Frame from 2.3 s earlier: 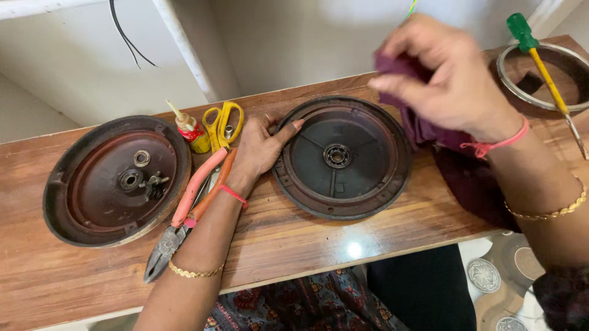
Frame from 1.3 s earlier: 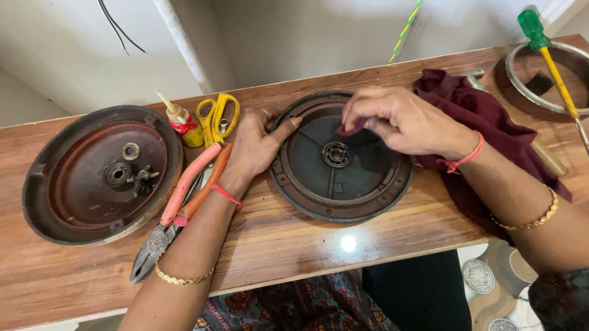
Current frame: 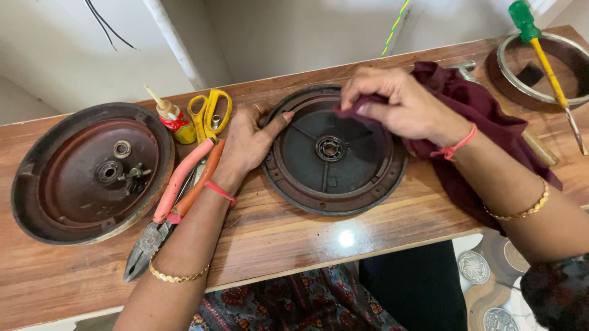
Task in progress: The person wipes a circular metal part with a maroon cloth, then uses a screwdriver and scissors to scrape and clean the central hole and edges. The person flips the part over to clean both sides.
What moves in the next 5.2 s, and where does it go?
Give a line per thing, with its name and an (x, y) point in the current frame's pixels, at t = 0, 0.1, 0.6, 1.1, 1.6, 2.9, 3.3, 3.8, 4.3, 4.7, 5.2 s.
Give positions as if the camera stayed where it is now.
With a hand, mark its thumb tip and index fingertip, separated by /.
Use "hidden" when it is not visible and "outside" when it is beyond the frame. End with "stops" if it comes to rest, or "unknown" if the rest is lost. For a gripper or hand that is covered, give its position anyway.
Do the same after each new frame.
round dark metal motor cover with ribs and central bearing: (332, 150) (331, 149) (331, 150) (331, 150) (331, 150) (333, 154) (334, 158) (334, 151) (294, 102) (294, 90) (293, 90)
maroon cloth: (474, 129) (475, 133) (475, 127) (472, 127) (449, 146) (471, 132) (468, 133) (481, 135) stops
left hand: (289, 116)/(280, 120) (288, 115)/(281, 120) (289, 114)/(281, 116) (290, 117)/(279, 120) (288, 115)/(282, 118) (292, 120)/(279, 122) (291, 123)/(285, 121) (292, 129)/(286, 116) (252, 107)/(232, 81) (254, 100)/(231, 71) (254, 101)/(230, 68)
right hand: (355, 115)/(345, 114) (366, 116)/(353, 114) (361, 153)/(351, 142) (354, 153)/(354, 144) (406, 75)/(395, 65) (345, 156)/(332, 157) (351, 111)/(344, 102) (356, 79)/(370, 53) (337, 137)/(300, 107) (309, 143)/(287, 91) (325, 127)/(290, 85)

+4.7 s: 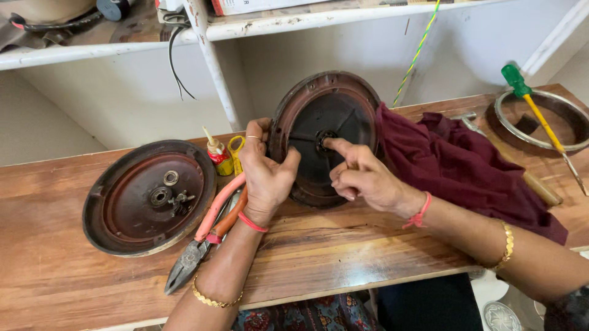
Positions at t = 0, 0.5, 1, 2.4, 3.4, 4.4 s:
round dark metal motor cover with ribs and central bearing: (325, 140) (324, 140) (327, 144) (330, 147) (341, 150) (340, 156)
left hand: (292, 147)/(277, 125) (292, 147)/(277, 123) (292, 149)/(276, 125) (292, 150)/(277, 128) (289, 159)/(296, 157) (297, 177)/(300, 158)
right hand: (336, 182)/(317, 140) (348, 169)/(321, 136) (331, 164)/(333, 158) (358, 168)/(333, 150) (376, 125)/(382, 118) (343, 147)/(392, 97)

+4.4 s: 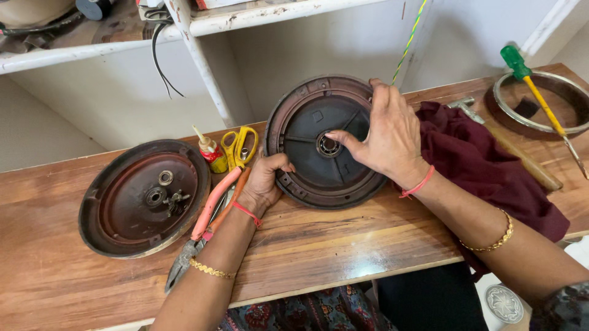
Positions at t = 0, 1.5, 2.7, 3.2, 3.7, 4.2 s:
maroon cloth: (479, 170) (479, 170) (459, 173) (451, 177) (456, 184) (456, 184)
right hand: (329, 135)/(376, 80) (320, 139)/(360, 81) (438, 142)/(435, 127) (432, 138)/(423, 120) (352, 133)/(328, 125) (351, 147)/(325, 136)

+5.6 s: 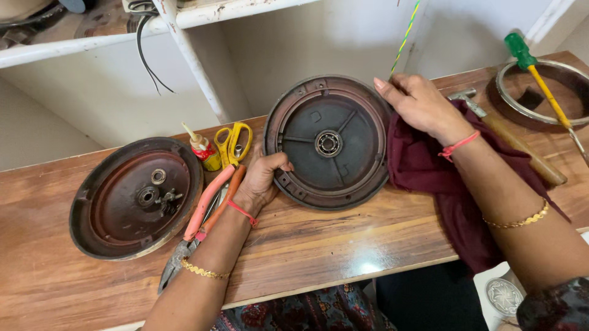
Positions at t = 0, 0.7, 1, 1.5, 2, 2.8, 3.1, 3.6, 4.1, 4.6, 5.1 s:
yellow-handled scissors: (230, 158) (230, 158) (230, 158) (230, 158) (230, 158) (230, 158) (230, 158) (235, 161) (247, 155) (240, 157) (314, 62)
left hand: (287, 165)/(292, 147) (284, 163)/(281, 141) (286, 162)/(281, 142) (287, 163)/(283, 139) (288, 163)/(280, 143) (294, 159)/(297, 148) (295, 152)/(293, 141) (298, 161)/(295, 142) (300, 157)/(296, 144) (300, 160)/(299, 145) (296, 156)/(288, 142)
right hand: (378, 84)/(387, 87) (418, 143)/(424, 128) (391, 102)/(388, 87) (363, 103)/(355, 108) (357, 122)/(358, 107) (312, 127)/(320, 87) (242, 158)/(227, 152) (244, 149)/(207, 134) (254, 128)/(241, 128) (245, 143)/(235, 144) (356, 46)/(348, 30)

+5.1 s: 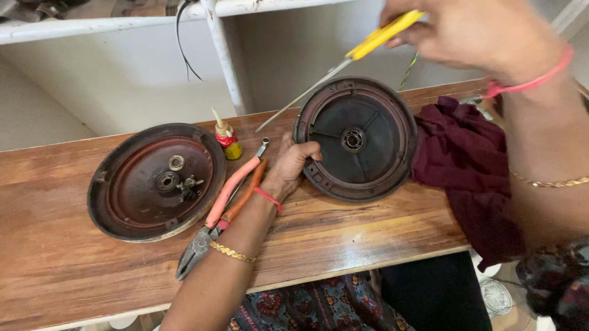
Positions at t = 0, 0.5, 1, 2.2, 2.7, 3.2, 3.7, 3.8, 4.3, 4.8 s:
round dark metal motor cover with ribs and central bearing: (354, 140) (342, 137) stops
yellow-handled scissors: (348, 60) (423, 138) (411, 150) (442, 107) (431, 128) (451, 120) (454, 124) (449, 125) (437, 159) (436, 134)
left hand: (315, 151)/(307, 137) (305, 152)/(294, 134) stops
right hand: (394, 47)/(387, 31) (455, 141)/(444, 127) (398, 160)/(396, 135) (402, 127)/(394, 120) (390, 133)/(392, 128) (407, 133)/(409, 125) (404, 137)/(408, 127) (399, 137)/(405, 129) (391, 164)/(383, 143) (386, 140)/(392, 136)

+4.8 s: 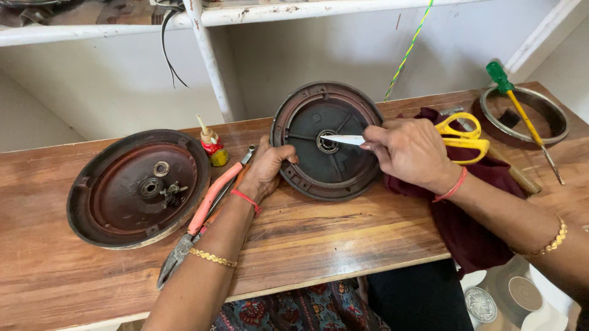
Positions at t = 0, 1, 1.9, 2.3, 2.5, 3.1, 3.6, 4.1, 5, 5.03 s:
round dark metal motor cover with ribs and central bearing: (329, 142) (329, 145) (330, 147) (329, 146) (330, 145) (330, 144) (337, 129) (343, 126) (316, 162) (316, 161)
yellow-handled scissors: (414, 141) (439, 124) (413, 134) (406, 149) (437, 130) (459, 142) stops
left hand: (294, 155)/(284, 138) (294, 155)/(285, 138) (295, 156)/(287, 139) (293, 156)/(285, 138) (294, 155)/(286, 138) (293, 158)/(290, 140) (277, 126)/(289, 121) (262, 102)/(298, 112) (287, 137)/(291, 133) (288, 138)/(293, 134)
right hand: (369, 146)/(375, 143) (385, 141)/(393, 133) (376, 150)/(378, 145) (378, 137)/(379, 138) (401, 122)/(409, 117) (362, 116)/(365, 101) (366, 114)/(366, 92) (369, 125)/(389, 110) (345, 231)/(345, 174) (347, 231)/(345, 175)

